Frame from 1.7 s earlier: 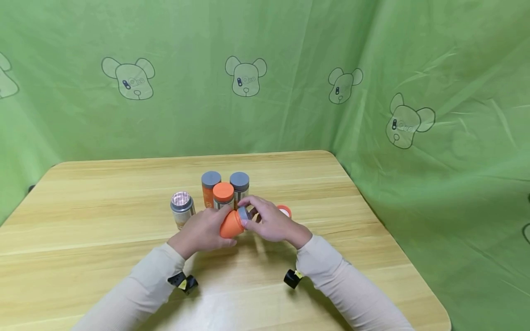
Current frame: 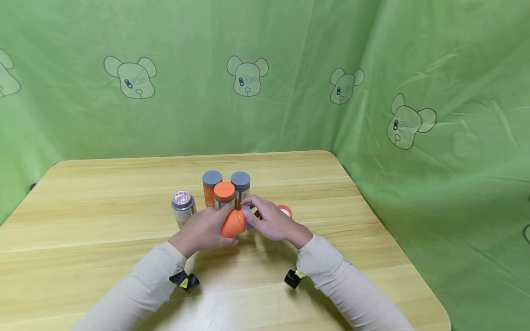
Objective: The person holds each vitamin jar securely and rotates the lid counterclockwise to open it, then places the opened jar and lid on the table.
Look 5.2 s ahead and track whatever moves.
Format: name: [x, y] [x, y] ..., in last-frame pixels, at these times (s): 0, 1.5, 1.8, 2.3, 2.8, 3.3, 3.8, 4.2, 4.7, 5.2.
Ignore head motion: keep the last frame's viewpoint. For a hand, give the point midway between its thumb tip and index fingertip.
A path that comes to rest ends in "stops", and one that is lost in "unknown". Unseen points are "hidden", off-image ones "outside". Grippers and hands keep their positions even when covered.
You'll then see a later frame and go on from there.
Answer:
orange vitamin jar: [232, 224] [228, 223] [226, 224] [221, 225] [218, 225] [214, 220] [210, 215] [208, 211] [206, 209] [204, 208]
gray lid with orange inner rim: [248, 216] [259, 210] [265, 209] [271, 211] [281, 207] [289, 204] [298, 204] [298, 210] stops
left hand: [249, 227] [243, 226] [243, 223] [240, 221] [237, 218] [233, 213] [225, 207] [223, 204] [219, 202] [237, 201]
right hand: [254, 207] [265, 207] [271, 207] [285, 214] [296, 212] [304, 210] [311, 211] [310, 216] [309, 209] [286, 195]

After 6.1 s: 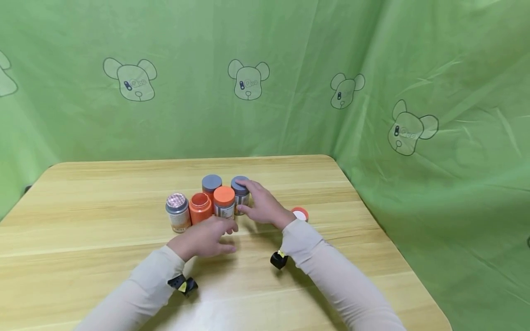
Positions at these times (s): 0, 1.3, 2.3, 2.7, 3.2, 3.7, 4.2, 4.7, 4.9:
gray vitamin jar with gray lid: [241, 195] [245, 223] [243, 227] [241, 227] [241, 228] [242, 229] [239, 228] stops
left hand: [251, 239] [261, 227] [257, 231] [254, 232] [254, 232] [255, 234] [252, 233] stops
right hand: [250, 191] [258, 209] [257, 215] [256, 216] [257, 214] [259, 212] [257, 216] stops

